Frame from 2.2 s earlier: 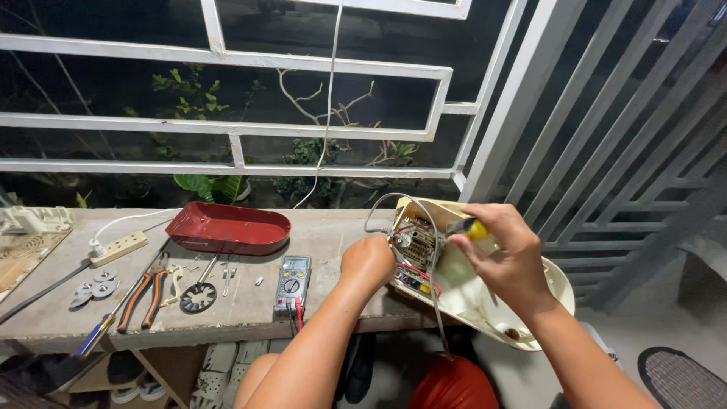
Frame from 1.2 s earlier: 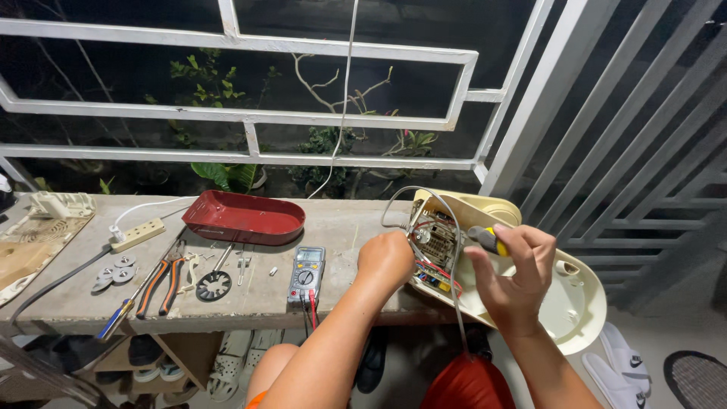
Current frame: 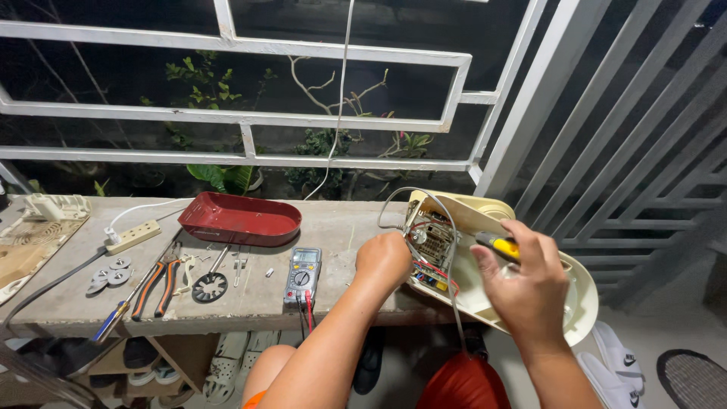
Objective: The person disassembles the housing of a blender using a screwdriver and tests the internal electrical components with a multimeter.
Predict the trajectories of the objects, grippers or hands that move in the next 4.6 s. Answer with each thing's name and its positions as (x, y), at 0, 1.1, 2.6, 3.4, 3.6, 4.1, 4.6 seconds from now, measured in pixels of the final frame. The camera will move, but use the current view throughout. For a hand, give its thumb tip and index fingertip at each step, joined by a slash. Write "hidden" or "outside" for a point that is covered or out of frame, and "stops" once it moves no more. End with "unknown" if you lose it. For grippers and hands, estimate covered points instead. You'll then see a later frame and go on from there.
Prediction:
yellow and gray screwdriver: (482, 239) (493, 252) (463, 217) (456, 210) (453, 204) stops
left hand: (396, 259)/(400, 258) (398, 258)/(400, 256) (403, 253)/(401, 258) (403, 250)/(403, 254) (402, 244)/(402, 251) stops
right hand: (475, 253)/(505, 225) (509, 277)/(498, 250) (472, 222)/(471, 210) (467, 211)/(465, 201) (462, 208)/(464, 200) (454, 213)/(458, 206) (450, 212)/(467, 208)

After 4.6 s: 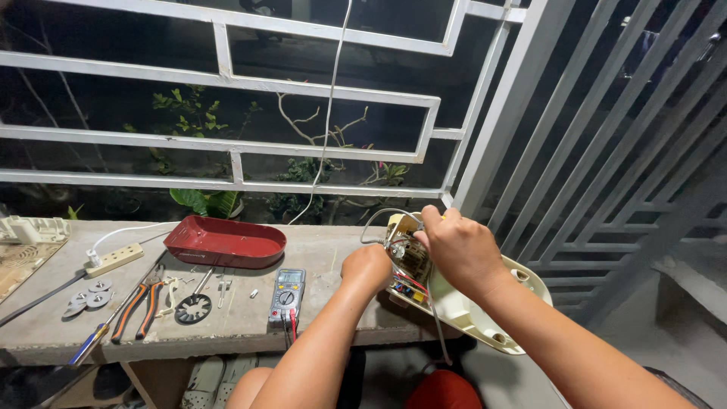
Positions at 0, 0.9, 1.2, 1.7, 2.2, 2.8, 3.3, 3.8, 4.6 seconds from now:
yellow and gray screwdriver: (423, 227) (424, 224) (432, 224) (433, 226) (436, 222) (442, 232) (445, 226) (434, 226) (444, 233)
right hand: (423, 232)/(437, 227) (421, 240)/(424, 231) (428, 237)/(433, 228) (430, 241)/(443, 217) (440, 236)/(441, 231) (431, 237)/(444, 212) (443, 235)/(448, 215) (441, 234)/(437, 225) (435, 241)/(451, 214)

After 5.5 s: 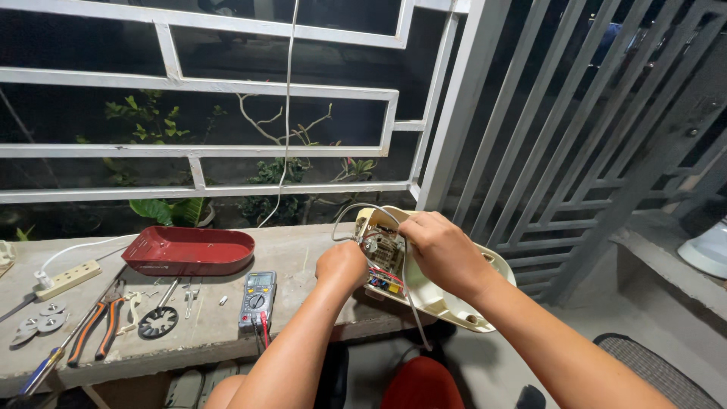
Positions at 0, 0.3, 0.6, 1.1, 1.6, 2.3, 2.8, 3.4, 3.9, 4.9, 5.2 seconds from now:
yellow and gray screwdriver: (402, 231) (407, 234) (449, 263) (427, 362) (332, 314) (341, 307) stops
right hand: (413, 243)/(406, 238) (420, 246)/(414, 241) (467, 268)/(469, 249) (450, 388)/(446, 371) (338, 315)/(330, 300) (350, 334)/(341, 306) (357, 365)/(348, 351) (405, 247)/(402, 258) (397, 246)/(398, 259) (410, 259)/(410, 263) (381, 309)/(376, 305)

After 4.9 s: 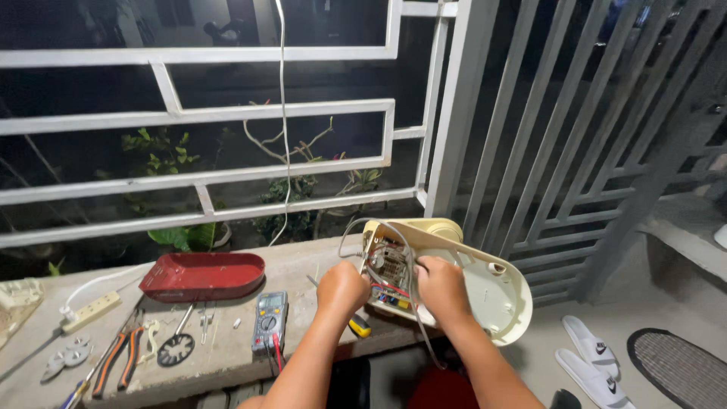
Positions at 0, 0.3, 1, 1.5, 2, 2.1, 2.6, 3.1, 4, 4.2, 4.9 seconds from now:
yellow and gray screwdriver: (352, 320) (352, 320) (355, 341) (481, 275) (518, 261) (518, 261) (437, 254) stops
right hand: (419, 269)/(420, 272) (390, 325)/(385, 321) (367, 350)/(367, 331) (534, 275)/(554, 243) (575, 271)/(606, 252) (569, 274)/(598, 256) (451, 263)/(461, 242) (448, 262)/(456, 242) (436, 266)/(436, 241) (440, 267)/(437, 241) (432, 268)/(440, 246)

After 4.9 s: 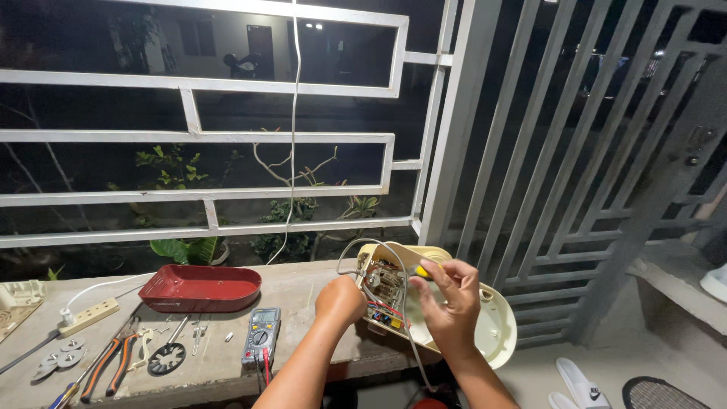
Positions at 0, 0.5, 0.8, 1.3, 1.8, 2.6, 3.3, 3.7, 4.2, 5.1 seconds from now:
yellow and gray screwdriver: (417, 270) (419, 275) (429, 279) (468, 319) (425, 358) hidden hidden hidden (446, 298) (411, 274)
right hand: (416, 283)/(423, 262) (424, 286)/(428, 263) (441, 291)/(437, 266) (463, 322)/(472, 294) (404, 313)/(404, 317) (408, 276)/(404, 284) (404, 276)/(400, 284) (406, 275)/(402, 284) (428, 273)/(427, 251) (410, 276)/(423, 264)

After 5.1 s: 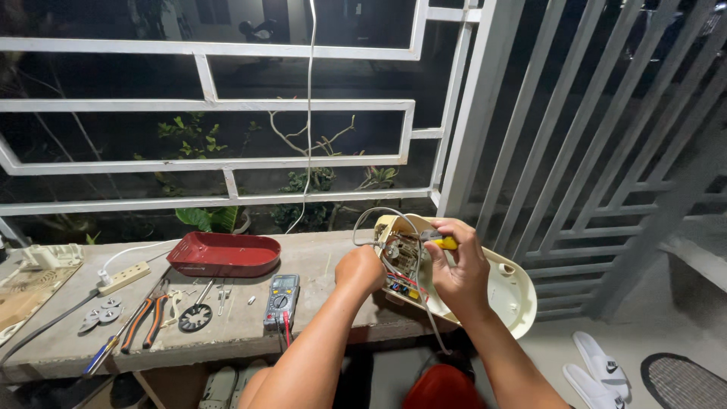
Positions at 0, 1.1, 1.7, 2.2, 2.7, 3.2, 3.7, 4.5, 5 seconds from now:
yellow and gray screwdriver: (429, 241) (420, 242) (427, 235) (419, 231) (425, 232) (430, 231) (499, 270) (474, 311) (462, 329)
right hand: (429, 243)/(442, 230) (417, 247)/(422, 231) (418, 243)/(421, 223) (419, 239)/(428, 211) (421, 241)/(423, 215) (433, 235)/(441, 211) (493, 229)/(479, 213) (429, 248)/(428, 258) (430, 250)/(432, 255)

